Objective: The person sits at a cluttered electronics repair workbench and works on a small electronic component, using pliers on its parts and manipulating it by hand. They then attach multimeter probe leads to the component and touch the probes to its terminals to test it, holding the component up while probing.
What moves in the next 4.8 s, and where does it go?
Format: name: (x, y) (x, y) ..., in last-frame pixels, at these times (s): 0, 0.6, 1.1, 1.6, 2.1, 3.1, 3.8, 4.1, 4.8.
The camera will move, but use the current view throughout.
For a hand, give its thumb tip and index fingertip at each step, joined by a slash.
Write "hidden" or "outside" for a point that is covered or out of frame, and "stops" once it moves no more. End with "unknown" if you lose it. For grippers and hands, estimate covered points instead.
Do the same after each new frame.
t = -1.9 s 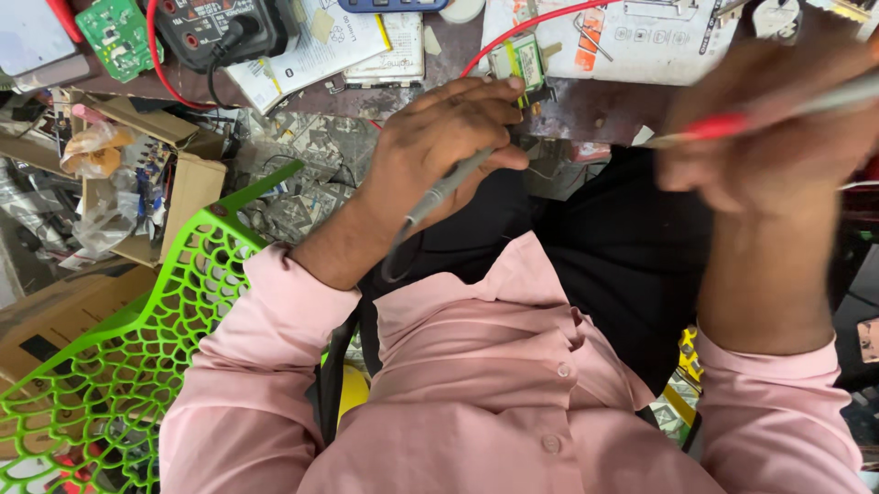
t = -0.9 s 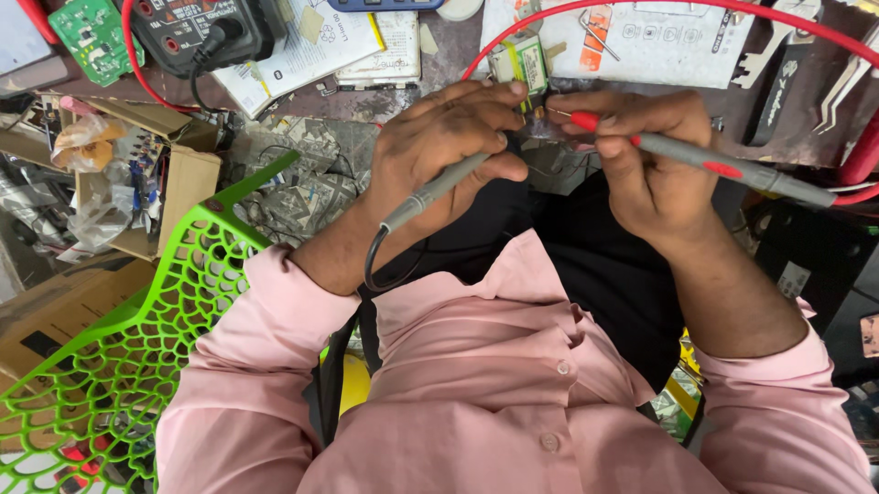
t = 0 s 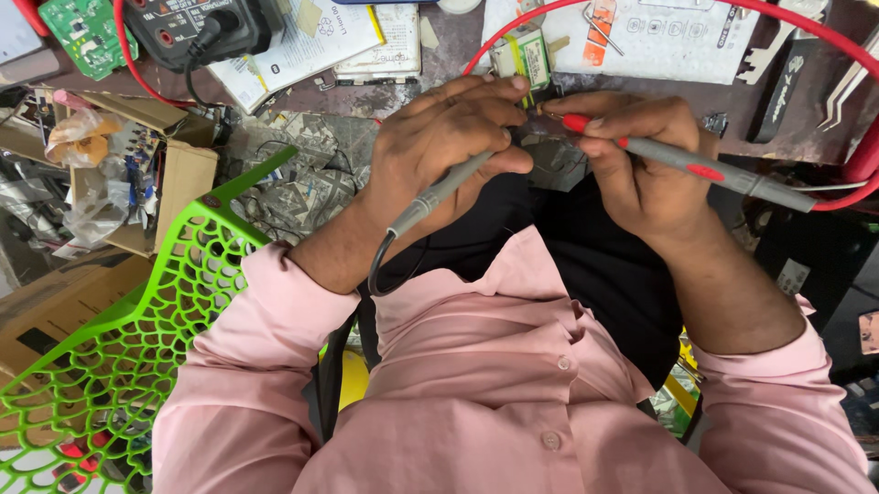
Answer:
grey and red multimeter probe with red lead: (684, 163) (670, 179) (668, 170) (683, 156) stops
grey multimeter probe with black lead: (446, 188) (445, 193) (452, 188) (448, 184) (441, 188) (421, 156) (449, 192) (460, 201) (458, 194)
left hand: (535, 169)/(495, 141) (531, 173)/(493, 148) (532, 169)/(495, 144) (530, 169)/(495, 144) (527, 170)/(491, 149) (514, 175)/(483, 135) (541, 180)/(499, 138) (545, 173)/(506, 137) (543, 160)/(507, 128)
right hand: (580, 138)/(609, 119) (566, 143)/(596, 126) (567, 132)/(600, 120) (575, 126)/(604, 117) (574, 120)/(604, 114) (580, 129)/(609, 116) (575, 125)/(607, 114) (577, 124)/(607, 113) (570, 122)/(604, 109)

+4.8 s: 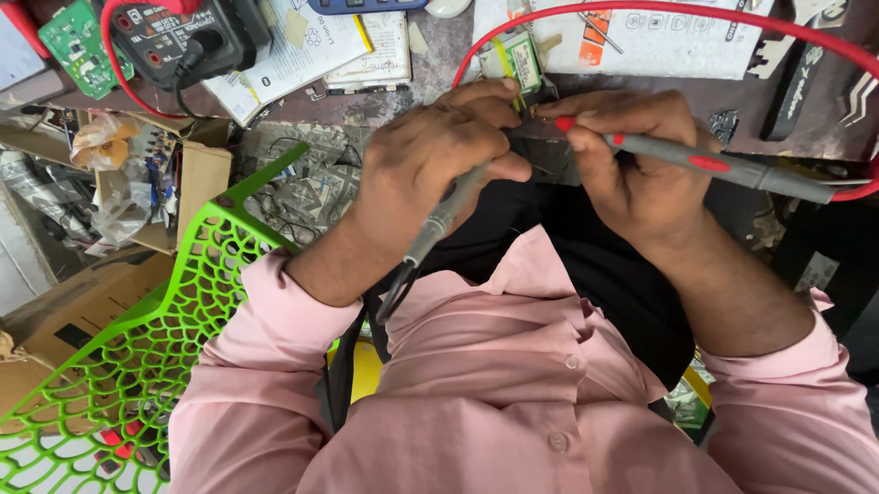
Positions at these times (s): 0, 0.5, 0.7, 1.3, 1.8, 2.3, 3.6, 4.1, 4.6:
small metal component with green label and yellow band: (511, 63) (514, 61) (510, 62) (509, 64) (508, 67) (507, 64) (508, 104) (514, 88) (486, 85)
grey and red multimeter probe with red lead: (689, 158) (692, 160) (694, 156) (693, 152) (686, 162) (682, 164) (686, 139) (722, 128) (614, 116)
grey multimeter probe with black lead: (450, 206) (448, 201) (454, 200) (453, 198) (455, 199) (455, 204) (416, 246) (517, 101) (518, 115)
left hand: (538, 168)/(499, 137) (535, 169)/(499, 136) (536, 167)/(497, 135) (533, 167)/(495, 138) (534, 167)/(491, 136) (534, 164)/(492, 138) (508, 196)/(487, 186) (533, 122)/(459, 79) (530, 146)/(461, 51)
right hand: (567, 128)/(602, 113) (572, 129)/(607, 112) (574, 125)/(608, 112) (582, 122)/(606, 110) (576, 129)/(605, 116) (567, 126)/(600, 112) (585, 121)/(602, 113) (611, 136)/(619, 144) (541, 120)/(579, 131)

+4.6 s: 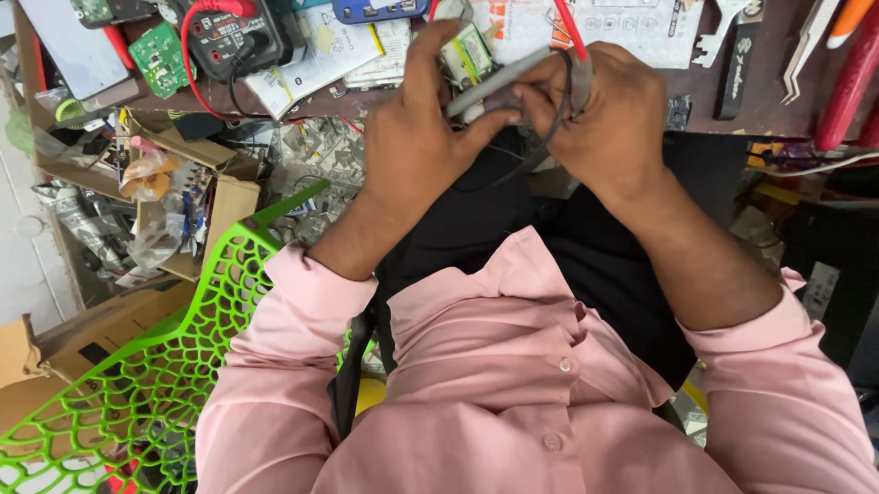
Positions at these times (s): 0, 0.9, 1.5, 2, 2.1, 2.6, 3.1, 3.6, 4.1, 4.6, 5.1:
small metal component with green label and yellow band: (468, 58) (456, 106) (379, 163) (382, 178) (383, 176) (390, 158) (387, 118) (397, 101) (402, 97) stops
grey and red multimeter probe with red lead: (581, 85) (561, 212) (533, 322) (502, 341) (502, 336) (559, 301) (619, 203) (630, 126) (675, 116) (600, 43) (459, 50)
grey multimeter probe with black lead: (497, 82) (477, 166) (435, 244) (443, 253) (443, 247) (445, 224) (438, 176) (449, 152) (450, 142) (418, 143) (412, 145)
beige plastic piece with stem: hidden (489, 109) (422, 163) (419, 181) (420, 178) (431, 150) (439, 92) (446, 78) (502, 44) hidden hidden
left hand: (511, 114)/(446, 25) (498, 138)/(445, 63) (451, 190)/(363, 120) (447, 200)/(368, 138) (446, 190)/(366, 134) (451, 167)/(367, 117) (452, 139)/(356, 83) (454, 132)/(367, 64) (454, 125)/(388, 66) (458, 133)/(392, 65) (458, 135)/(388, 60)
right hand: (520, 95)/(552, 100) (475, 158)/(548, 171) (419, 215)/(512, 238) (408, 223)/(490, 254) (410, 221)/(489, 251) (437, 198)/(525, 228) (461, 137)/(496, 129) (462, 118)/(538, 126) (497, 88)/(561, 102) (541, 67)/(576, 69) (458, 61)/(461, 39)

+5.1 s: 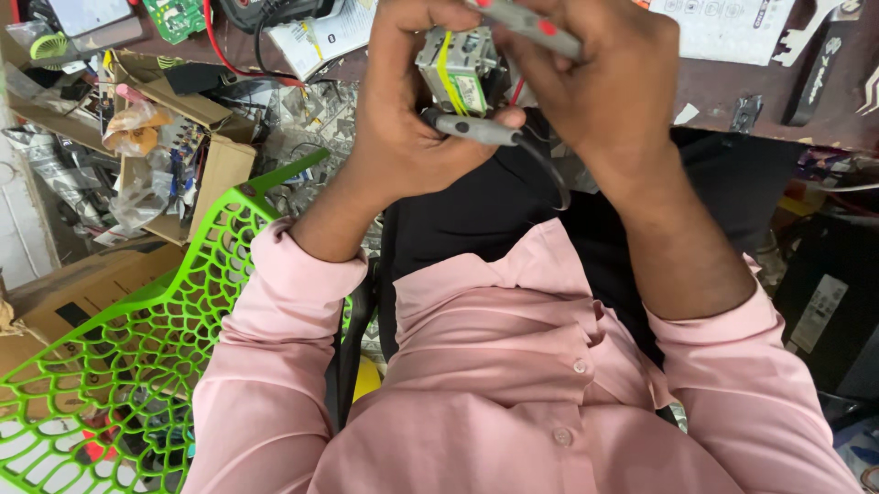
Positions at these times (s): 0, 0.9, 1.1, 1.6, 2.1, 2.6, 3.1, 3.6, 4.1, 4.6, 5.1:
small metal component with green label and yellow band: (461, 71) (605, 43) (612, 36) (593, 30) (551, 21) (553, 30) stops
grey and red multimeter probe with red lead: (529, 25) (803, 73) (770, 57) (732, 30) (736, 20) (717, 19) (696, 20) (702, 25) (703, 27) (710, 26) (716, 20)
grey multimeter probe with black lead: (470, 128) (568, 69) (406, 227) (474, 150) (471, 152) (472, 179) (463, 172) (469, 174) (464, 166) (462, 161) (464, 153)
left hand: (518, 120)/(461, 29) (542, 103)/(534, 11) (464, 85)/(465, 62) (577, 124)/(572, 60) (552, 104)/(546, 56) (538, 127)/(535, 79) (542, 150)/(539, 94) (541, 140)/(539, 88) (538, 142)/(537, 89) (540, 137)/(537, 88) (547, 132)/(533, 86)
right hand: (524, 37)/(535, 13) (620, 79)/(686, 91) (628, 61)/(690, 78) (611, 32)/(680, 55) (666, 24)/(673, 69) (703, 37)/(663, 64) (638, 68)/(651, 61) (610, 71)/(640, 61) (612, 67)/(643, 55) stops

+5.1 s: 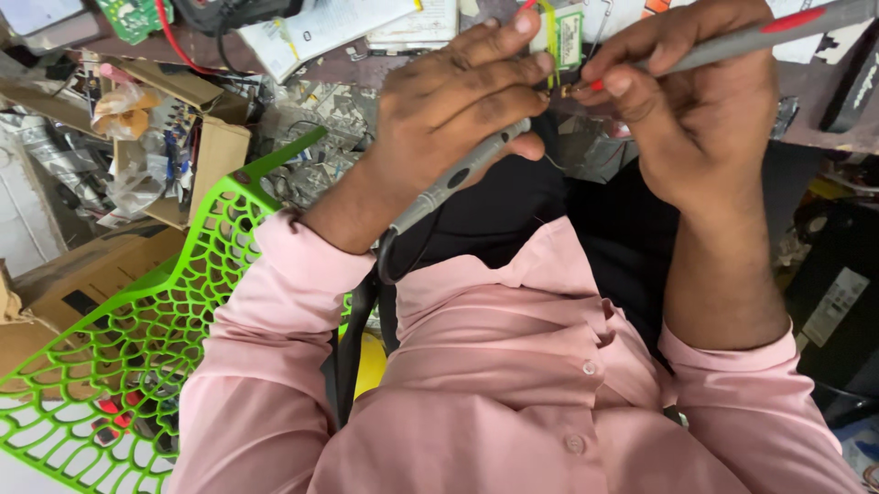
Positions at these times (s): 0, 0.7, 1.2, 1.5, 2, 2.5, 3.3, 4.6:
small metal component with green label and yellow band: (559, 40) (562, 44) (565, 59) (602, 108) (601, 225) (328, 312) (560, 279) (646, 293)
grey and red multimeter probe with red lead: (755, 36) (743, 14) outside outside stops
grey multimeter probe with black lead: (460, 174) (442, 179) (418, 180) (405, 290) (523, 225) hidden hidden hidden
left hand: (553, 152)/(537, 99) (545, 160)/(537, 103) (529, 160)/(526, 109) (453, 184)/(456, 173) (504, 247)/(524, 215) (328, 375)/(365, 228) (411, 197)/(572, 218) (597, 272)/(663, 236)
right hand: (623, 73)/(666, 59) (687, 28)/outside (555, 111)/(582, 4) (578, 135)/(675, 26) (573, 264)/(799, 85) (486, 377)/(551, 271) (650, 333)/(707, 108) (661, 323)/(719, 174)

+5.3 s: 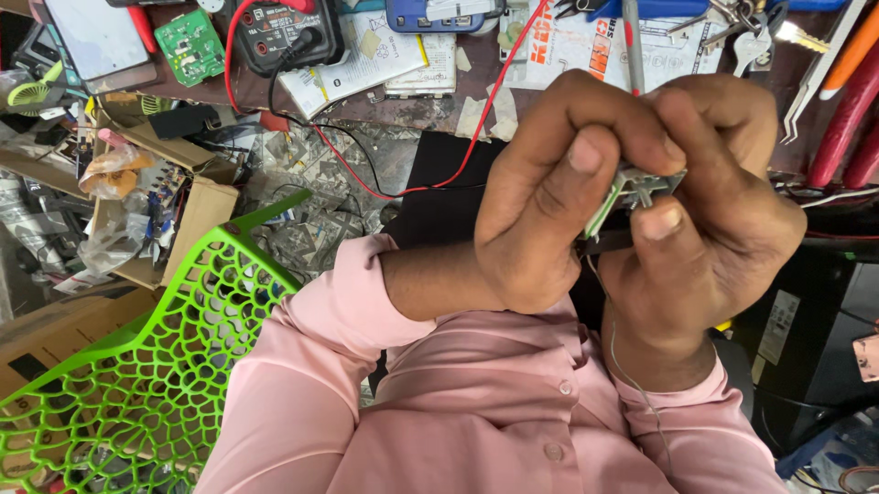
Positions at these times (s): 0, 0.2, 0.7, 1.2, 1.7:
left hand: (600, 169)/(633, 160) (602, 169)/(633, 158) (603, 167)/(630, 151) (589, 175)/(616, 154) (580, 167)/(610, 157)
right hand: (645, 215)/(663, 114) (649, 207)/(662, 112) (651, 208)/(663, 109) (660, 217)/(653, 130) (696, 236)/(665, 121)

